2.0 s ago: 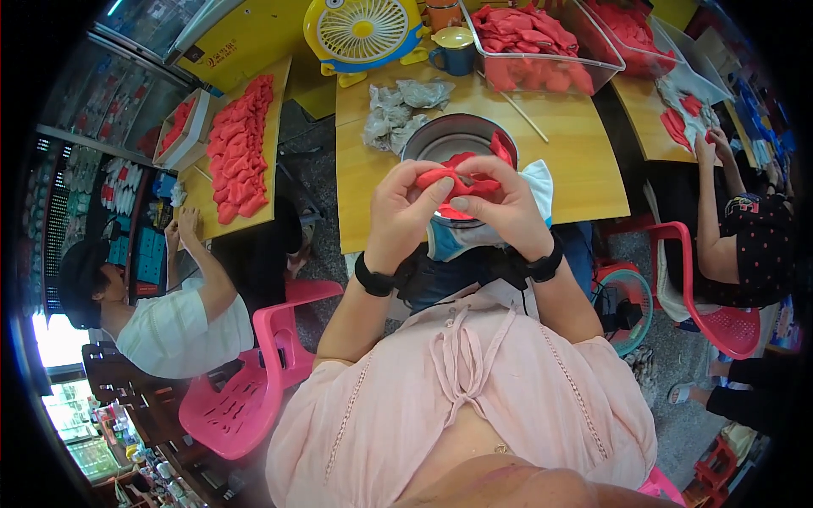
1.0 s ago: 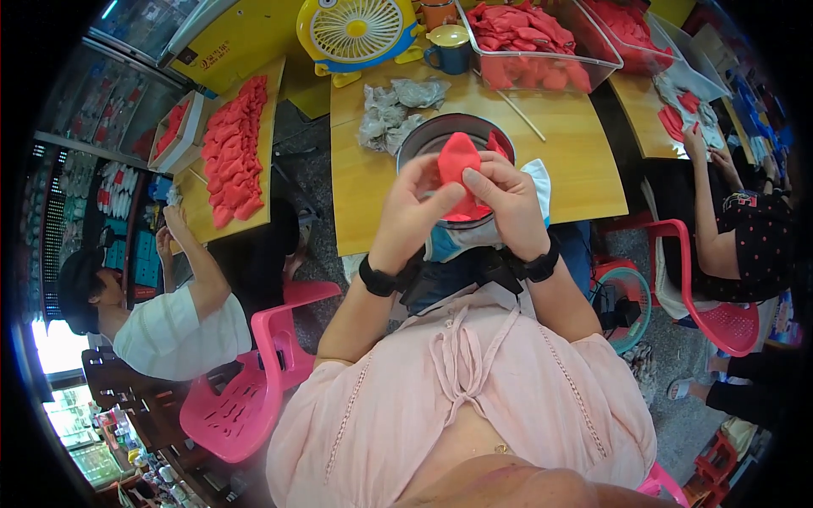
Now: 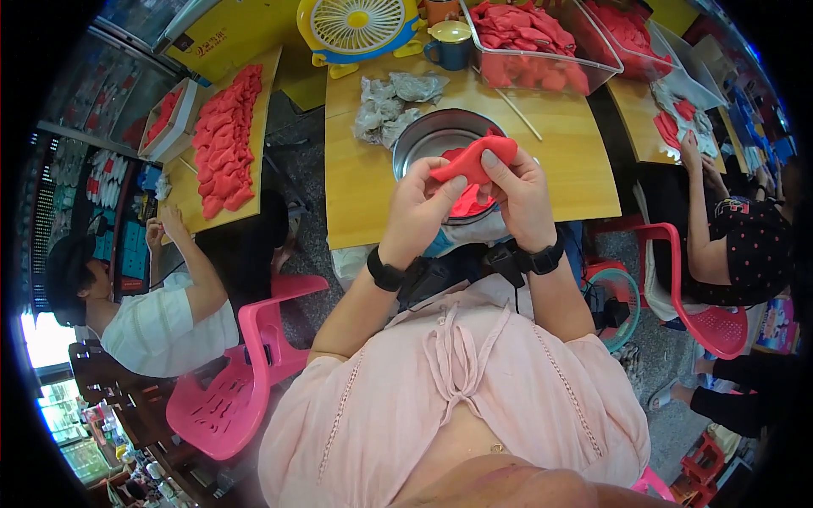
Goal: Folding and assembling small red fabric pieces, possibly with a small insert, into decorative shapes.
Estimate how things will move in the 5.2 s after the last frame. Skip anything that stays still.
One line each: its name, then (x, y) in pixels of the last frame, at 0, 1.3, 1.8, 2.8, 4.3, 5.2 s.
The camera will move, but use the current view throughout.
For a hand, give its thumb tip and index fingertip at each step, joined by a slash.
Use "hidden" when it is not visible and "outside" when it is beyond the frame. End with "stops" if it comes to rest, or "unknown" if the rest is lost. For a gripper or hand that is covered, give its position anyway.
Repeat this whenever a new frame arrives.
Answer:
red fabric sleeve: hidden hidden (460, 176) (449, 146) (418, 198) (357, 180)
left hand: (461, 177)/(456, 169) (435, 201)/(438, 202) (412, 200)/(418, 201) (425, 158)/(416, 156) (421, 203)/(413, 203) (341, 175)/(353, 175)
right hand: (491, 157)/(481, 147) (420, 109)/(419, 105) (466, 173)/(463, 158) (459, 146)/(474, 141) (436, 184)/(437, 195) (380, 120)/(383, 109)

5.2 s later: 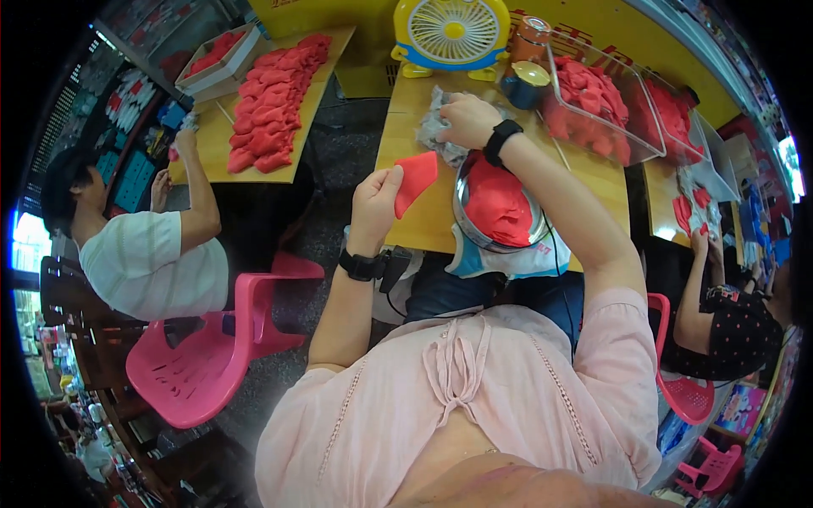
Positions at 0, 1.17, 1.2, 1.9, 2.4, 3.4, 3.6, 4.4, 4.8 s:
red fabric sleeve: (413, 180) (477, 224) (478, 229) (457, 282) (463, 288) (466, 265) (465, 265) (433, 253) (420, 249)
small grey filler pouch: (441, 123) (485, 250) (486, 255) (470, 295) (478, 298) (462, 301) (464, 302) (449, 297) (447, 285)
left hand: (400, 170)/(409, 175) (460, 257)/(465, 240) (461, 261)/(466, 244) (451, 285)/(454, 277) (457, 290)/(458, 284) (457, 281)/(458, 271) (457, 282)/(456, 274) (427, 261)/(435, 255) (411, 251)/(417, 243)
right hand: (445, 131)/(449, 122) (473, 245)/(467, 242) (476, 248)/(469, 246) (464, 286)/(459, 282) (473, 289)/(466, 289) (464, 284)/(470, 274) (465, 284)/(468, 279) (454, 295)/(453, 270) (453, 296)/(451, 278)

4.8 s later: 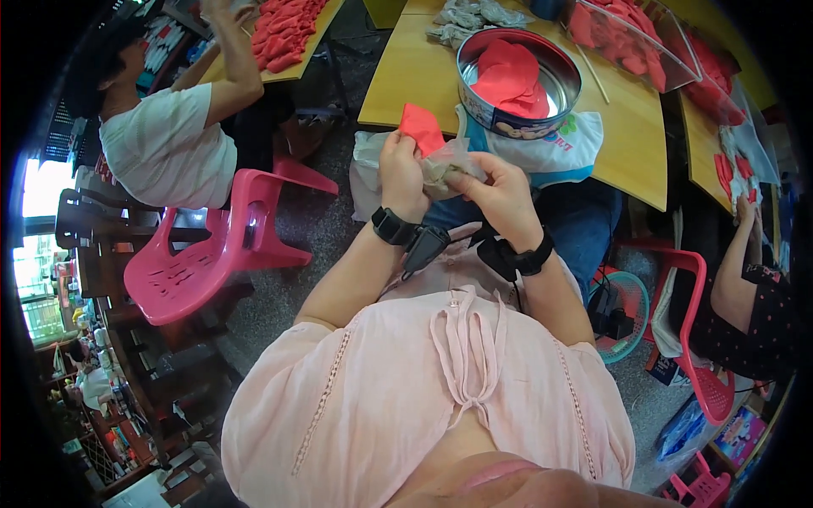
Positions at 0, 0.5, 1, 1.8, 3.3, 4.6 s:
red fabric sleeve: (420, 131) (439, 123) (476, 127) (478, 127) (484, 139) (462, 119)
small grey filler pouch: (447, 170) (459, 157) (468, 172) (487, 169) (489, 184) (474, 157)
left hand: (410, 131)/(418, 124) (435, 136)/(446, 129) (457, 146)/(454, 140) (469, 155)/(469, 157) (483, 159)/(480, 160) (462, 136)/(466, 141)
right hand: (451, 178)/(452, 162) (455, 176)/(456, 147) (474, 171)/(474, 150) (485, 161)/(488, 151) (492, 153)/(495, 153) (495, 151)/(486, 138)

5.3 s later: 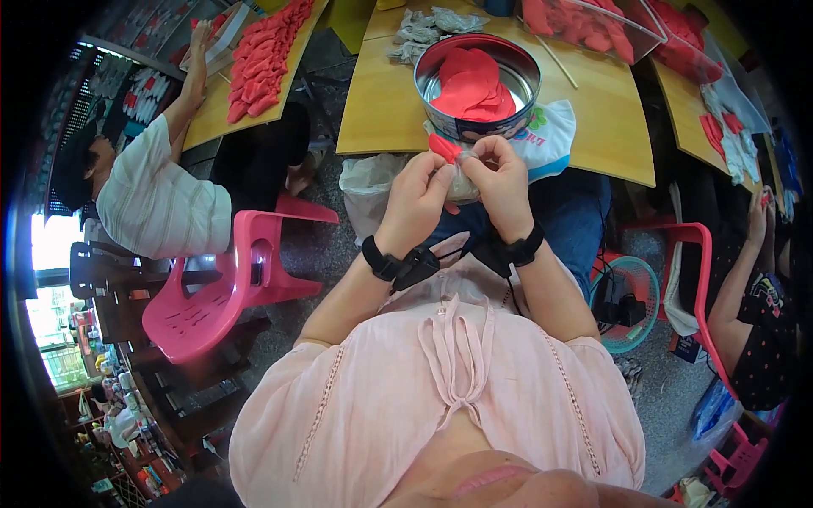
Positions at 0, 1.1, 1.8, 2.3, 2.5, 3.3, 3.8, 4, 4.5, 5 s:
red fabric sleeve: (445, 151) (438, 140) (420, 147) (438, 154) (442, 153) (447, 157) (435, 155) (441, 151) (433, 156) (436, 161)
small grey filler pouch: (461, 182) (435, 178) (405, 154) (412, 161) (415, 160) (432, 178) (424, 183) (427, 181) stops
left hand: (449, 168)/(452, 172) (429, 151)/(423, 157) (425, 154)/(417, 149) (428, 160)/(423, 157) (427, 153)/(430, 152) (425, 160)/(431, 151) (421, 160)/(419, 152) (425, 161)/(424, 154) (427, 167)/(418, 160) (434, 172)/(423, 169)
right hand: (464, 154)/(467, 151) (457, 167)/(448, 158) (439, 192)/(446, 191) (444, 175)/(443, 177) (442, 177)/(443, 180) (446, 175)/(449, 177) (446, 182)/(447, 181) stops

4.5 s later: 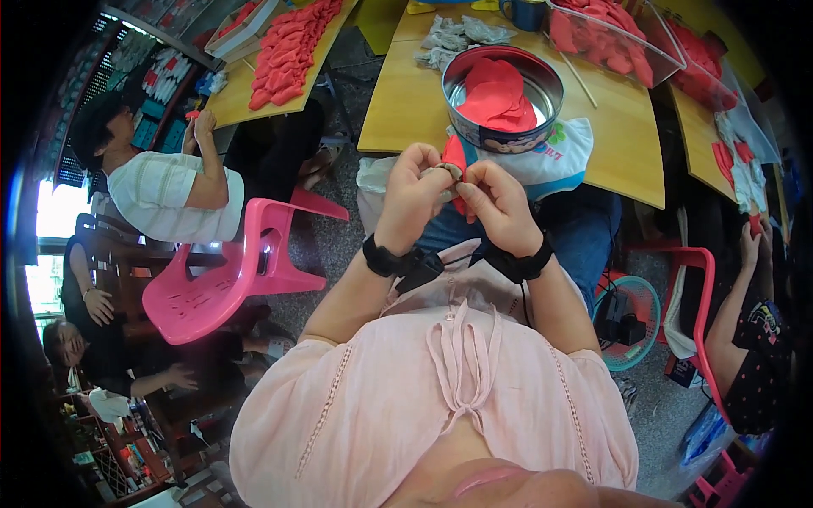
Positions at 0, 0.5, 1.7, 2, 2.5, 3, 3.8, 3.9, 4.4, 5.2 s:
red fabric sleeve: (455, 160) (458, 165) (464, 155) (453, 164) (460, 186) (456, 165) (458, 189) (458, 190) (454, 193) (465, 183)
small grey filler pouch: (446, 177) (450, 181) (446, 174) (429, 167) (439, 175) (484, 156) (488, 165) (489, 165) (483, 166) (496, 174)
left hand: (448, 170)/(440, 163) (456, 175)/(444, 171) (457, 180)/(456, 157) (451, 181)/(449, 166) (447, 184)/(452, 170) (472, 179)/(468, 156) (465, 195)/(459, 181) (461, 197)/(456, 184) (458, 201)/(456, 189) (460, 173)/(469, 159)
right hand: (461, 190)/(463, 188) (467, 189)/(467, 187) (465, 183)/(465, 184) (455, 194)/(458, 194) (459, 190)/(460, 157) (482, 165)/(489, 135) (485, 169)/(484, 154) (485, 168)/(483, 155) (481, 172)/(475, 160) (485, 180)/(477, 164)

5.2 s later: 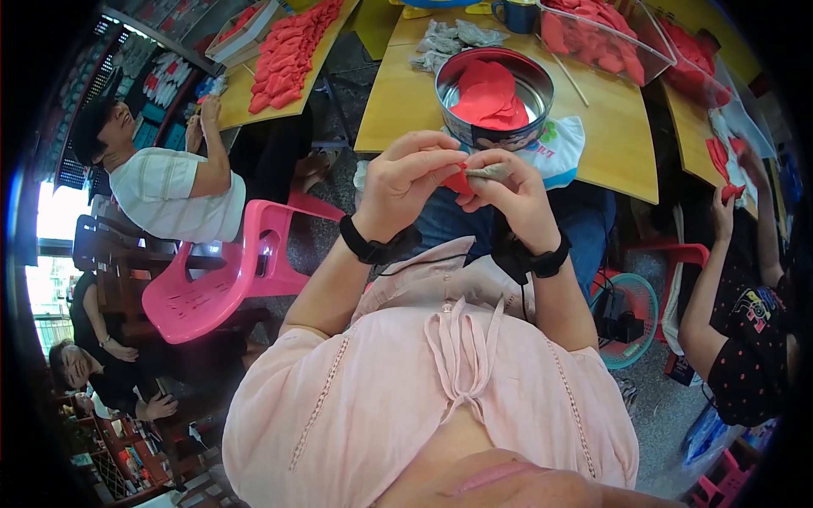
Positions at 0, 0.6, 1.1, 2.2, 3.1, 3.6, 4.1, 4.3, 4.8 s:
red fabric sleeve: (457, 180) (439, 161) (453, 144) (465, 147) (467, 146) (471, 160) (471, 153) (472, 154) (473, 161)
small grey filler pouch: (488, 171) (470, 180) (476, 168) (469, 178) (475, 175) (469, 189) (462, 173) (463, 177) (451, 165)
left hand: (452, 170)/(461, 157) (440, 149)/(447, 119) (446, 156)/(453, 133) (451, 160)/(455, 135) (448, 154)/(460, 137) (456, 160)/(469, 138) (461, 172)/(459, 159) (461, 171)/(458, 160) (460, 170)/(456, 154)
right hand: (477, 177)/(469, 162) (462, 194)/(447, 163) (469, 179)/(457, 148) (475, 176)/(469, 158) (495, 163)/(482, 150) (479, 168)/(468, 163) (482, 160)/(473, 166) stops

